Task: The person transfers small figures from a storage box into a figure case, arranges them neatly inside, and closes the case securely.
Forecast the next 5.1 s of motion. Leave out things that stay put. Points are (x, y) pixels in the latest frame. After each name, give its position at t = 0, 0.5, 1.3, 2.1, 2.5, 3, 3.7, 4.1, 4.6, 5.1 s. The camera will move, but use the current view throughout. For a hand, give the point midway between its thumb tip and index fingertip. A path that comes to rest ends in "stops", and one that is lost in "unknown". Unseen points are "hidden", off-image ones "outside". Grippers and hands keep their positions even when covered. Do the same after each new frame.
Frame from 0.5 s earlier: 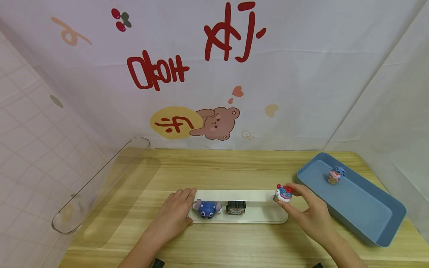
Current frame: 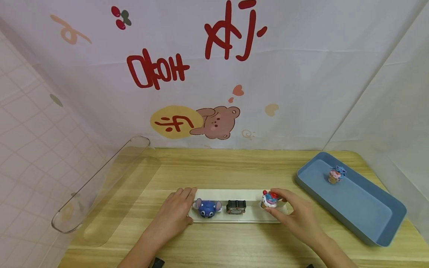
white and blue cupcake figure with red cherries: (269, 199) (261, 204) (258, 206) stops
right hand: (269, 202) (260, 206) (258, 209) (257, 209) (257, 209) (259, 208) (299, 182) (325, 166) (337, 161) (338, 171)

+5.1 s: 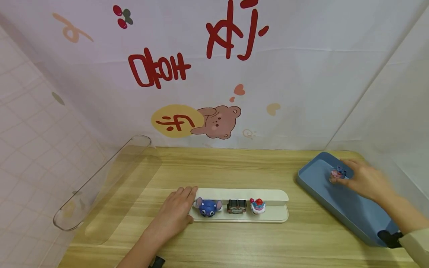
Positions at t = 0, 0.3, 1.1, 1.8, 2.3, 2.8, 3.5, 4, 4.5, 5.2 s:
blue and pink ice cream figure: (339, 174) (339, 174) (340, 173) (342, 171) (340, 174) (332, 179) (315, 186) (304, 193) (294, 198) (281, 206)
right hand: (339, 171) (338, 174) (338, 172) (344, 172) (342, 176) (335, 180) (318, 190) (305, 195) (296, 201) (282, 207)

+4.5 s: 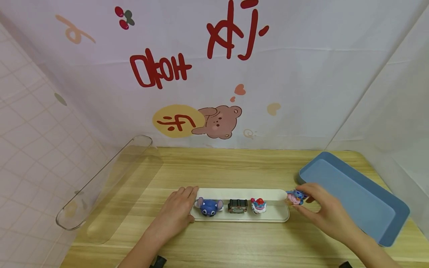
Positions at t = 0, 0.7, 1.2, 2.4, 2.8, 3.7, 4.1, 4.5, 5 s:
blue and pink ice cream figure: (295, 198) (282, 205) (278, 207) stops
left hand: (196, 205) (196, 205) (196, 205) (196, 205) (196, 205) (196, 205) (195, 203) (184, 194) (153, 175)
right hand: (297, 200) (283, 207) (279, 208) (287, 205) (294, 202) (287, 217) stops

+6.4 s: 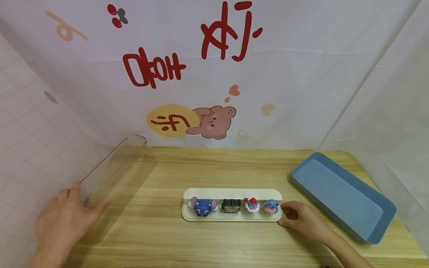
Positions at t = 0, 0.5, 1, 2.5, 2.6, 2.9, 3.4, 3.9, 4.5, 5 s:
clear plastic figure case cover: (103, 189) (107, 187) (122, 176) (189, 165) (192, 166) (208, 164) (231, 171) (238, 177) (243, 185) (244, 190)
left hand: (92, 193) (93, 192) (105, 184) (162, 169) (165, 169) (177, 166) (199, 174) (209, 176) (215, 183) (218, 186)

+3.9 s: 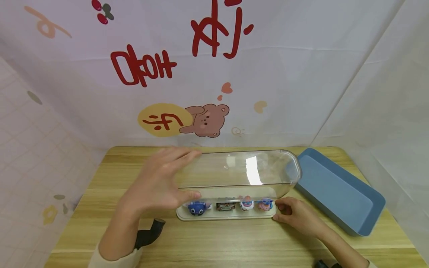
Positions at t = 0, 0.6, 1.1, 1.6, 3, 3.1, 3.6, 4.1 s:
clear plastic figure case cover: (232, 176) (237, 183) (238, 188) (237, 190) (234, 194) stops
left hand: (202, 176) (209, 182) (212, 185) (212, 187) (212, 190) stops

